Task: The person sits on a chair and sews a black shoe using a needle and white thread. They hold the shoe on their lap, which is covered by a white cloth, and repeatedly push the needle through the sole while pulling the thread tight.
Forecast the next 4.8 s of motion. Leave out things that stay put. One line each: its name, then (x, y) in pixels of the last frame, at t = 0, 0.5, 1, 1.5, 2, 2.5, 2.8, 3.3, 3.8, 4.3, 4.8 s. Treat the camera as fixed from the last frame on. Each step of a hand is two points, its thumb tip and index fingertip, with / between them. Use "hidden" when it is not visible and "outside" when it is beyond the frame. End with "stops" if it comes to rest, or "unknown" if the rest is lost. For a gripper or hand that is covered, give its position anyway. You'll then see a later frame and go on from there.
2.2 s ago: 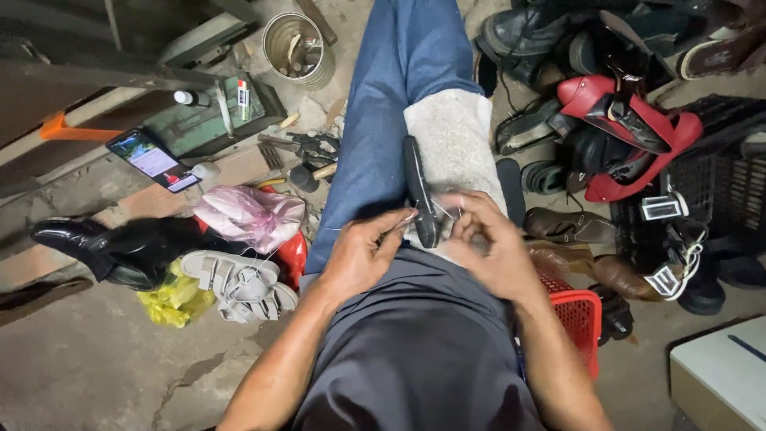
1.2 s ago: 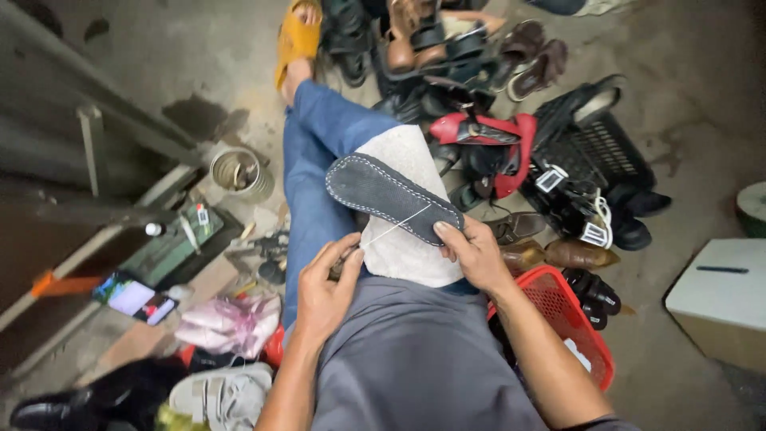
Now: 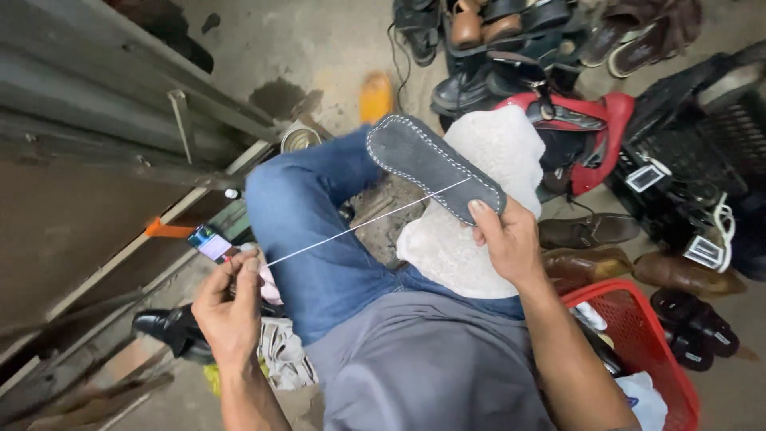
black stitched shoe sole: (433, 169) (422, 177) (424, 182) (424, 182) (425, 186) (423, 187) (422, 184) (424, 181) (403, 192) (391, 188) (394, 185)
sewing awl needle: (236, 283) (257, 271) (267, 242) (351, 249) (433, 206) (438, 195) (437, 190) (427, 195) (397, 201) (385, 205) (387, 202)
white thread: (366, 223) (368, 225) (388, 195) (388, 195) (388, 195) (388, 195) (388, 195) (388, 195) (388, 195) (388, 195) (409, 194)
left hand: (251, 266)/(251, 255) (277, 260)/(272, 252) (280, 251)/(265, 233) (348, 269)/(352, 247) (422, 226)/(431, 208) (429, 216)/(437, 197) (427, 213)/(435, 192) (414, 216)/(424, 197) (386, 208)/(401, 208) (371, 215)/(387, 205) (387, 205)/(388, 205)
right hand: (478, 207)/(470, 215) (468, 207)/(460, 209) (457, 208)/(455, 212) (443, 208)/(454, 216) (456, 215)/(450, 212) (458, 213)/(455, 215) (458, 213)/(453, 211) (447, 210)/(451, 210) (405, 222)/(422, 223) (448, 184)/(446, 176) (430, 208)/(416, 204)

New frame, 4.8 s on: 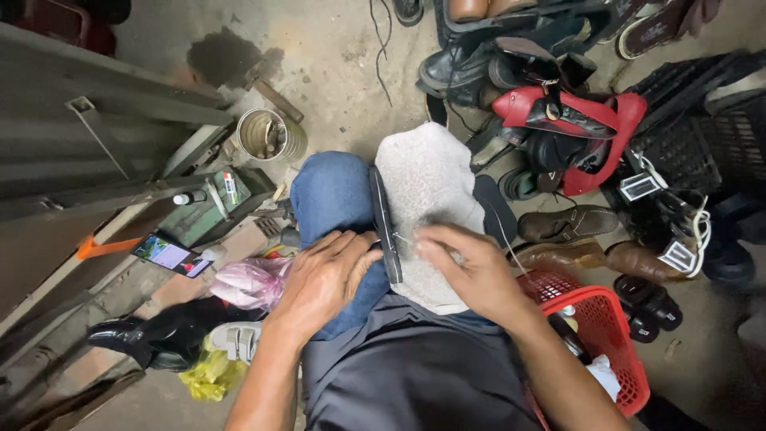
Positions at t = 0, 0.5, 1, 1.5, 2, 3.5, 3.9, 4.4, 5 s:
black stitched shoe sole: (385, 225) (385, 223) (381, 225) (381, 225) (385, 224) (389, 226) (389, 226) (396, 218) (414, 210)
sewing awl needle: (377, 243) (364, 244) (332, 262) (357, 257) (368, 262) (346, 264) (368, 273) (395, 273) (421, 236)
white thread: (405, 241) (393, 243) (352, 247) (362, 249) (369, 253) (360, 251) (415, 260) (319, 281) (354, 257)
left hand: (377, 250)/(378, 243) (373, 257)/(351, 254) (348, 267)/(336, 280) (371, 252)/(369, 230) (364, 278)/(356, 296) (363, 262)/(358, 235) (381, 272)/(390, 250) (399, 262)/(410, 242) (410, 267)/(422, 246)
right hand: (428, 248)/(412, 240) (412, 259)/(396, 223) (442, 267)/(426, 258) (434, 283)/(435, 308) (390, 287)/(406, 258) (407, 254)/(404, 226) (468, 270)/(467, 299) (421, 268)/(453, 284) (445, 244)/(461, 259)

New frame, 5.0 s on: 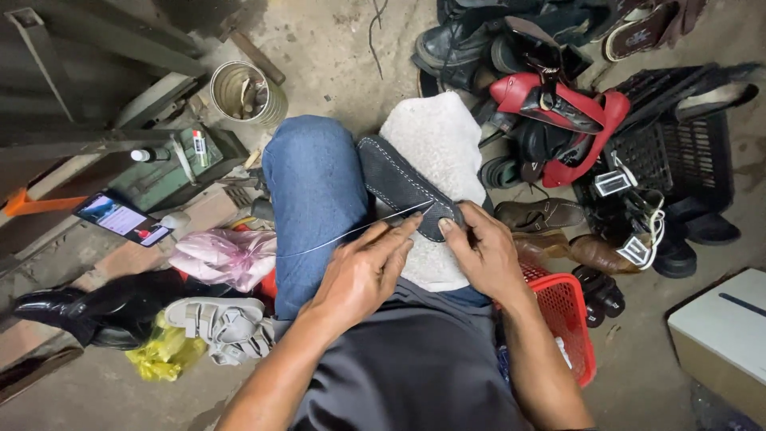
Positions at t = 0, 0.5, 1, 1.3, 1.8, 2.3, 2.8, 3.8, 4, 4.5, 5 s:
black stitched shoe sole: (409, 188) (407, 190) (400, 193) (391, 194) (379, 199) (382, 200) (370, 202) (382, 202) stops
sewing awl needle: (420, 213) (417, 215) (403, 221) (398, 227) (372, 220) (374, 225) (274, 247) (351, 249) (357, 219) (269, 277) (305, 259)
white thread: (349, 232) (349, 232) (349, 232) (349, 232) (349, 232) (404, 219) (345, 224) (370, 242) (376, 221) (341, 238) (358, 235)
left hand: (408, 244)/(420, 224) (402, 246)/(419, 224) (379, 244)/(407, 231) (384, 235)/(405, 232) (351, 235)/(371, 223) (376, 232)/(376, 223) (318, 250)/(278, 258) (368, 247)/(365, 255) (362, 221)/(365, 211) (280, 293)/(278, 290) unknown
right hand: (440, 223)/(454, 239) (437, 225)/(457, 241) (423, 235)/(442, 250) (406, 237)/(431, 256) (453, 200)/(449, 178) (421, 227)/(406, 215) (417, 227)/(410, 202) (394, 253)/(407, 239) (392, 249)/(409, 243) (466, 209)/(466, 208) (405, 236)/(406, 209)

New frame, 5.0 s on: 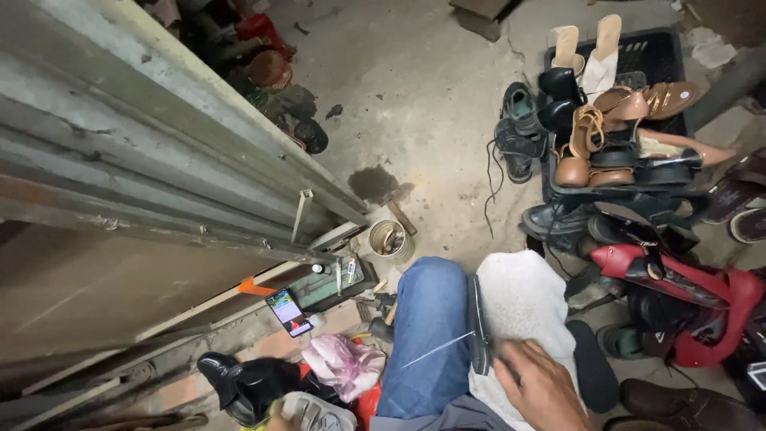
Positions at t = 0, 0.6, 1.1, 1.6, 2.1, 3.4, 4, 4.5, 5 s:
black stitched shoe sole: (478, 324) (488, 319) (492, 324) (495, 325) (518, 326) (512, 322) (488, 321) stops
sewing awl needle: (407, 363) (456, 347) (463, 358) (479, 360) (492, 328) (531, 340) (488, 333) stops
white thread: (461, 341) (486, 336) (503, 348) (522, 341) (543, 333) (543, 333) (543, 333) (529, 332) (519, 331)
right hand: (499, 366)/(502, 341) (508, 370)/(507, 343) (583, 374)/(557, 370) (505, 376)/(530, 393) (546, 372)/(559, 376) (543, 357)/(544, 370) (486, 355)/(502, 362) (508, 356)/(508, 351) (506, 352)/(502, 331)

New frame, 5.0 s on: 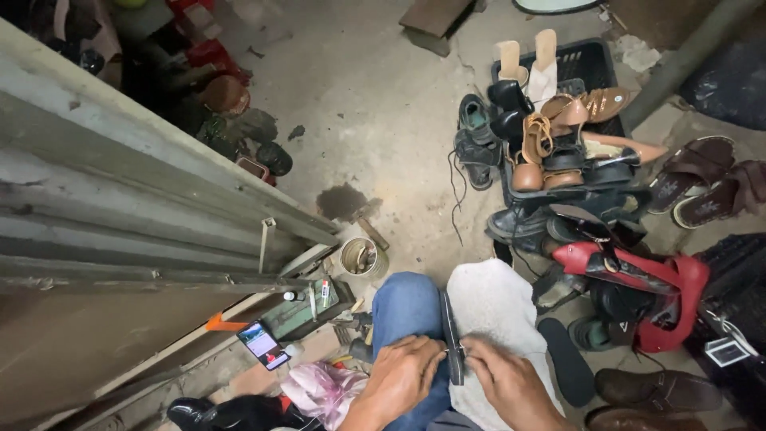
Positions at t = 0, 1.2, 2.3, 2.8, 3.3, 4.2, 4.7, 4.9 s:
black stitched shoe sole: (451, 338) (456, 331) (463, 338) (470, 331) (471, 332) (461, 333) (451, 337) (451, 337)
sewing awl needle: (445, 351) (426, 371) (421, 364) (430, 371) (456, 375) (301, 399) (272, 393) (370, 365)
white thread: (460, 348) (441, 353) (458, 345) (478, 336) (474, 342) (407, 362) (417, 357) (417, 357)
left hand: (438, 358)/(440, 356) (437, 379)/(441, 381) (432, 368)/(442, 367) (448, 369)/(451, 357) (469, 379)/(475, 377) (304, 390)/(312, 388) (281, 393)/(266, 383) (386, 363)/(378, 343)
right hand: (473, 365)/(468, 345) (462, 388)/(469, 346) (470, 377)/(478, 371) (495, 371)/(508, 374) (495, 371)/(504, 370) (482, 377)/(489, 359) (526, 348)/(532, 329) (475, 367)/(474, 342)

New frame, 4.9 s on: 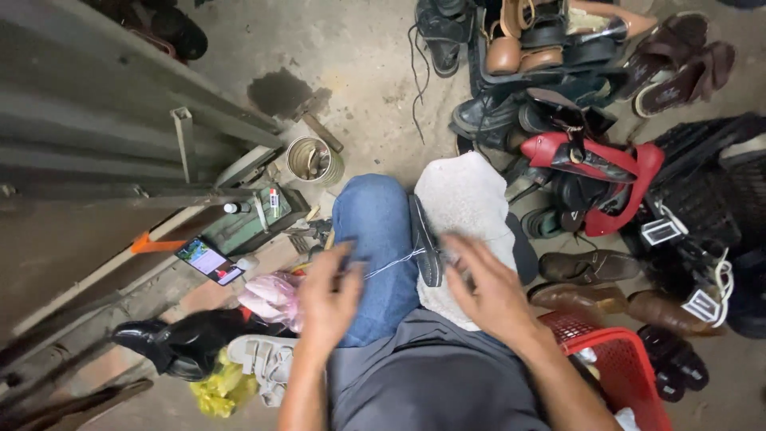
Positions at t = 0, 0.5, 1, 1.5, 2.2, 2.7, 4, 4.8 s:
black stitched shoe sole: (425, 239) (425, 239) (427, 238) (454, 236) (453, 235) (444, 235) (423, 233) (428, 237)
sewing awl needle: (339, 275) (311, 273) (415, 279) (453, 239) (479, 245) (450, 246) (411, 245) (364, 280)
white thread: (394, 262) (397, 260) (358, 266) (447, 224) (447, 224) (447, 224) (463, 227) (411, 249)
left hand: (356, 272)/(346, 253) (319, 279)/(325, 267) (422, 274)/(432, 262) (438, 265)/(449, 243) (466, 273)/(482, 255) (429, 272)/(451, 261) (415, 253)/(411, 249) (387, 279)/(371, 292)
right hand: (451, 269)/(450, 244) (493, 272)/(493, 301) (433, 282)/(463, 294) (494, 267)/(501, 276) (488, 261)/(494, 273) (456, 263)/(472, 268) (448, 254)/(435, 244) (464, 276)/(454, 285)

